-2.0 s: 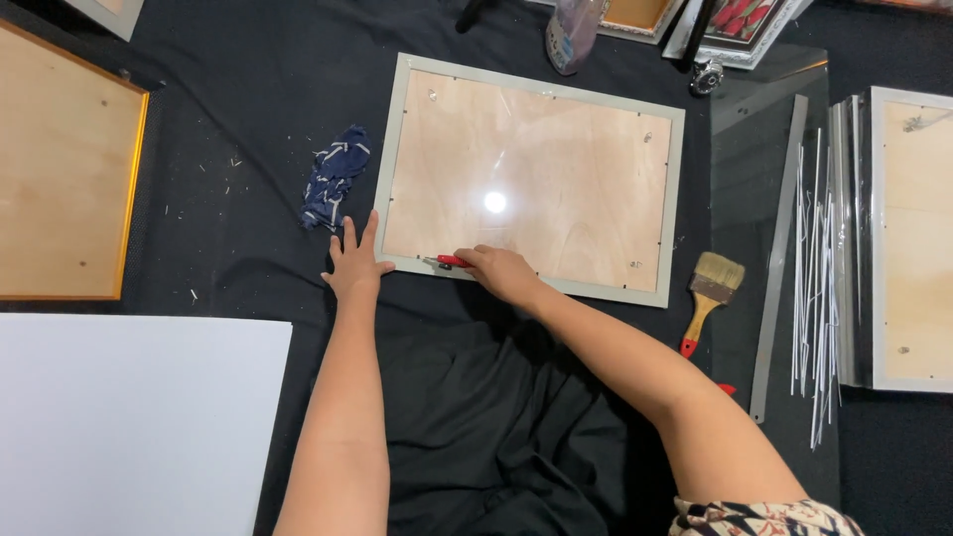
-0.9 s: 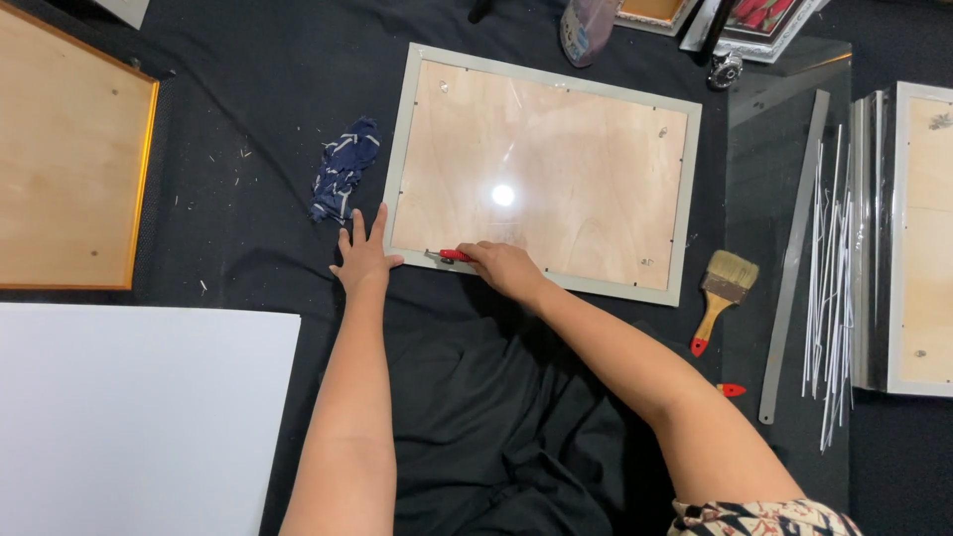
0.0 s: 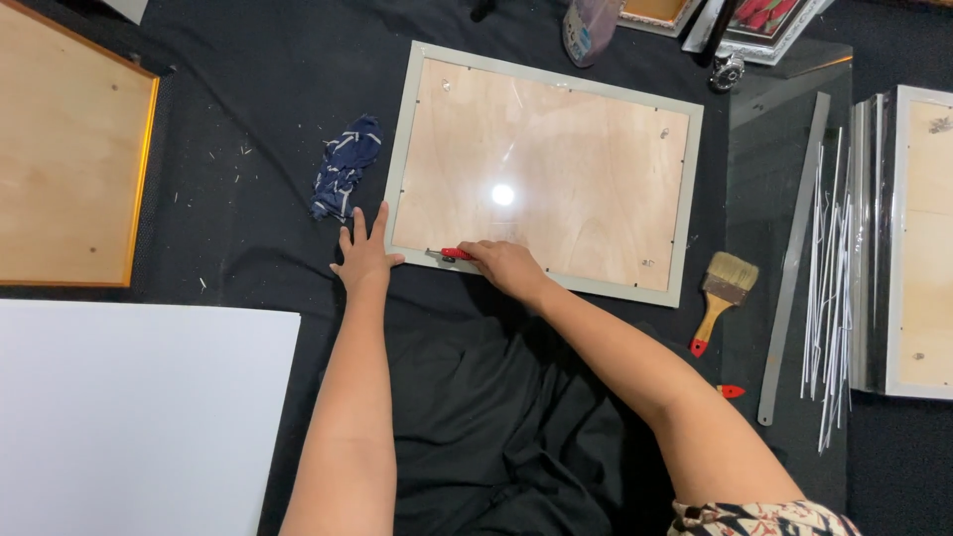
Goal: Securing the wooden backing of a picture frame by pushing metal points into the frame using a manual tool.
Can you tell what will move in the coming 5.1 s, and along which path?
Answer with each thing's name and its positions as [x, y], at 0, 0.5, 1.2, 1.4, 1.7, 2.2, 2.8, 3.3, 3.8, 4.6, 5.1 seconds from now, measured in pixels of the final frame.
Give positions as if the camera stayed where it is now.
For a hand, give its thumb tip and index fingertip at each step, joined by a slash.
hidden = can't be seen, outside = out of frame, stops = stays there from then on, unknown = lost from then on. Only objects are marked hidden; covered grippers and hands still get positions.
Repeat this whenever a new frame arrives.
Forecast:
red utility knife: [460, 253] [467, 254] [454, 252] [457, 252] [468, 254] [467, 251] [463, 252] [464, 254] [496, 258] [466, 253] [460, 252]
right hand: [477, 260]/[457, 242] [485, 262]/[467, 244] [473, 263]/[453, 242] [476, 262]/[458, 243] [488, 264]/[468, 244] [483, 262]/[470, 242] [481, 262]/[465, 243] [483, 262]/[465, 244] [516, 266]/[497, 249] [485, 262]/[467, 244] [479, 261]/[462, 244]

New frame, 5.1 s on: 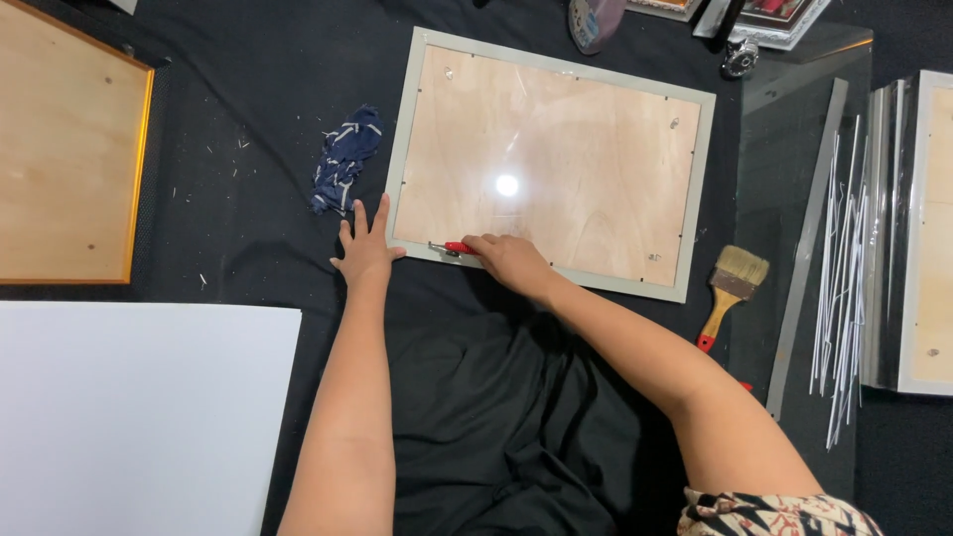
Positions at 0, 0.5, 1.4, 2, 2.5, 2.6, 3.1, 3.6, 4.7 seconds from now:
red utility knife: [463, 247] [463, 247] [461, 247] [461, 247] [480, 251] [488, 252] [509, 255] [531, 261] [520, 256]
right hand: [482, 256]/[465, 239] [479, 255]/[465, 240] [479, 256]/[463, 238] [478, 256]/[461, 239] [498, 259]/[481, 241] [506, 259]/[491, 243] [529, 264]/[514, 247] [550, 268]/[531, 253] [539, 266]/[522, 251]

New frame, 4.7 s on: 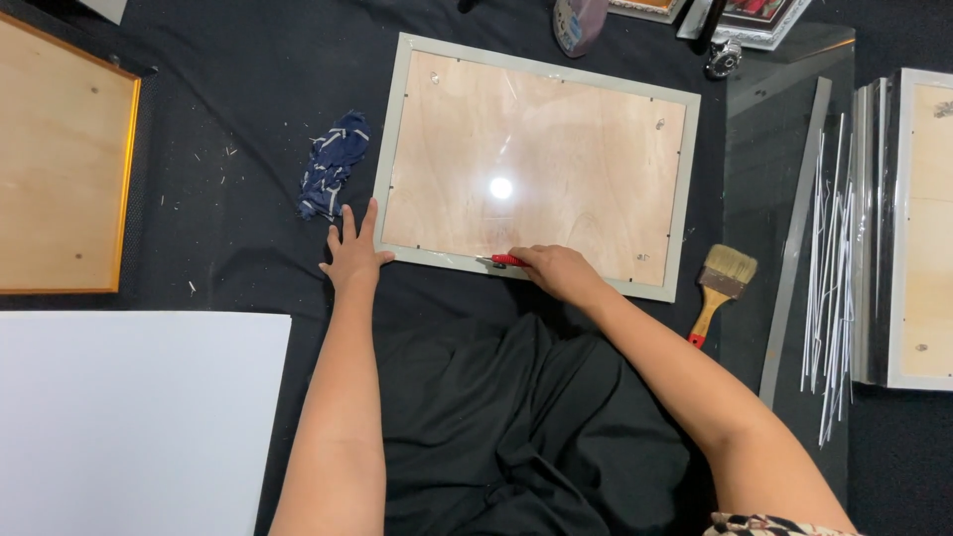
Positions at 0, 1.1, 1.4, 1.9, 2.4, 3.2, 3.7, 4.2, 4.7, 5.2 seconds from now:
red utility knife: [509, 259] [530, 258] [519, 260] [518, 261] [545, 266] [570, 270] stops
right hand: [528, 269]/[511, 254] [551, 270]/[532, 252] [539, 270]/[521, 253] [537, 270]/[520, 254] [563, 274]/[545, 259] [590, 277]/[573, 262] stops

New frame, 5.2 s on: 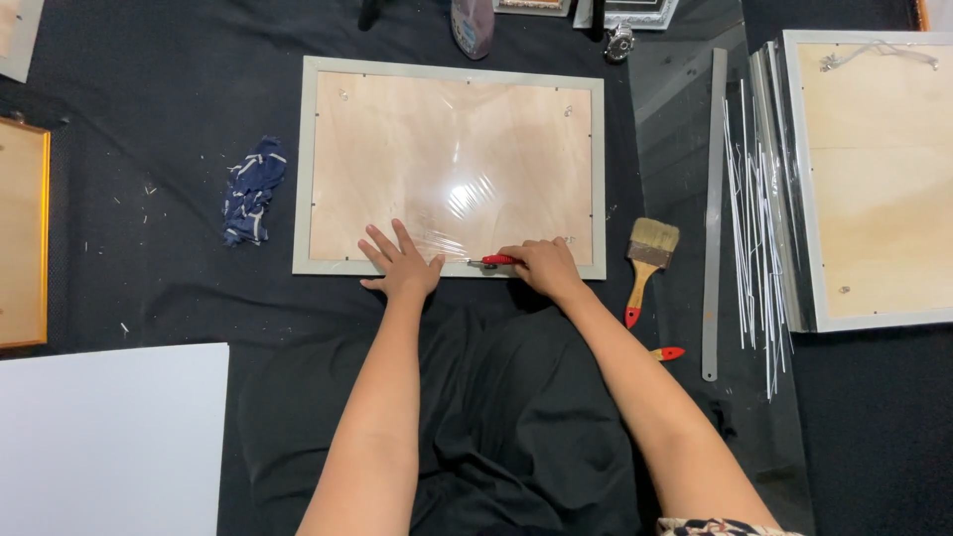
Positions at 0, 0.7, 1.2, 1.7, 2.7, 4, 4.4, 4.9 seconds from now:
red utility knife: [500, 259] [504, 260] [509, 260] [502, 262] [511, 264] [520, 265] [512, 265] [545, 267]
right hand: [518, 266]/[502, 253] [522, 265]/[505, 252] [522, 267]/[506, 254] [517, 267]/[503, 255] [527, 271]/[512, 257] [536, 270]/[520, 258] [529, 270]/[512, 257] [559, 273]/[543, 260]

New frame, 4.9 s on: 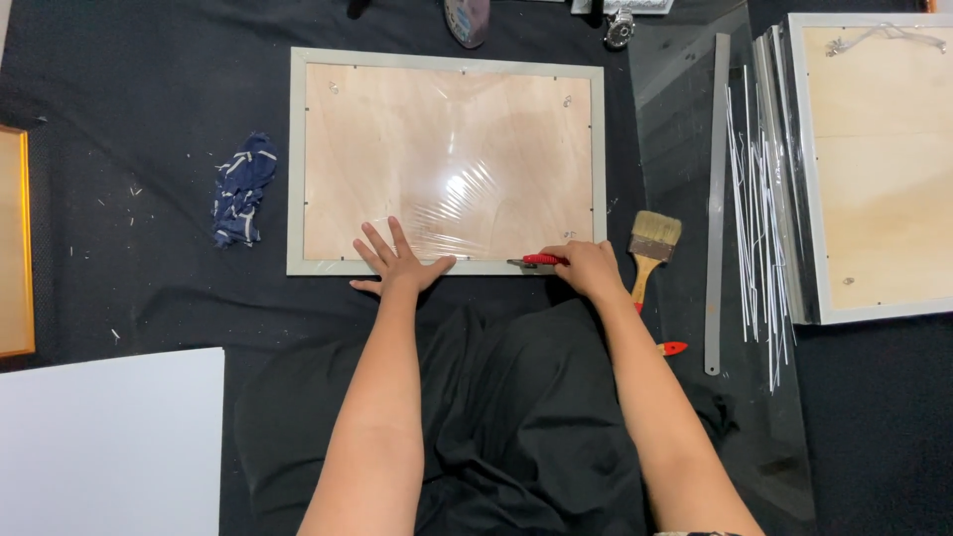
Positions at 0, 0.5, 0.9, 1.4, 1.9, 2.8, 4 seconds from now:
red utility knife: [543, 259] [565, 259] [577, 258] [595, 258] [549, 256] [587, 257] [603, 256]
right hand: [558, 265]/[542, 252] [583, 267]/[565, 253] [594, 265]/[578, 252] [613, 266]/[597, 253] [563, 262]/[545, 248] [603, 263]/[588, 248] [620, 262]/[602, 248]

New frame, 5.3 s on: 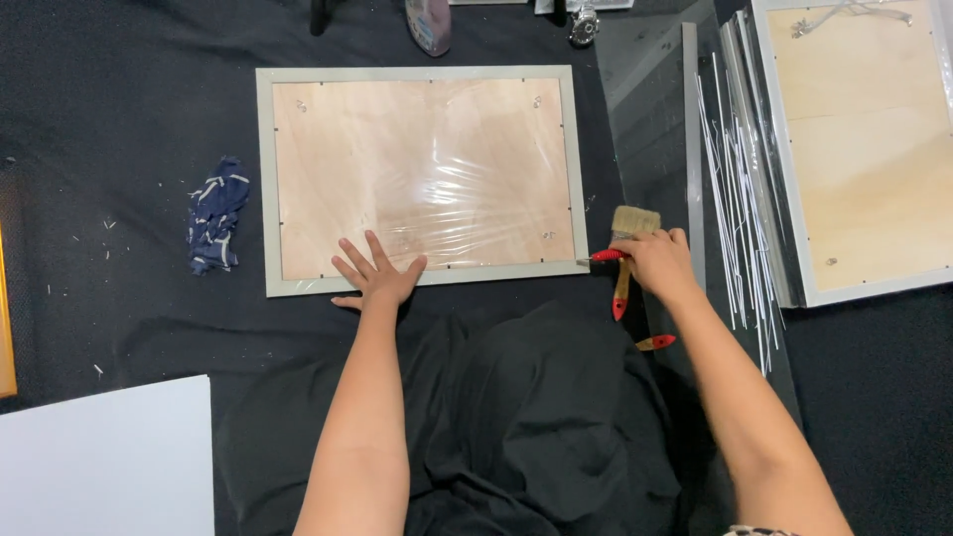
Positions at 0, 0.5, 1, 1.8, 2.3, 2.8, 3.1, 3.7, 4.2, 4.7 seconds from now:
red utility knife: [609, 255] [563, 261] [553, 265] [350, 94] [312, 84] [307, 83] [309, 83] [312, 83] [333, 83] [362, 78]
left hand: [418, 251]/[367, 234] [418, 266]/[380, 233] [375, 259]/[354, 248] [368, 231]/[323, 198] [372, 236]/[325, 195] stops
right hand: [629, 258]/[614, 248] [564, 271]/[568, 259] [559, 274]/[562, 263] [348, 102]/[350, 90] [319, 90]/[308, 84] [311, 90]/[302, 78] [313, 90]/[306, 78] [321, 89]/[308, 78] [344, 87]/[330, 77] [369, 85]/[360, 72]

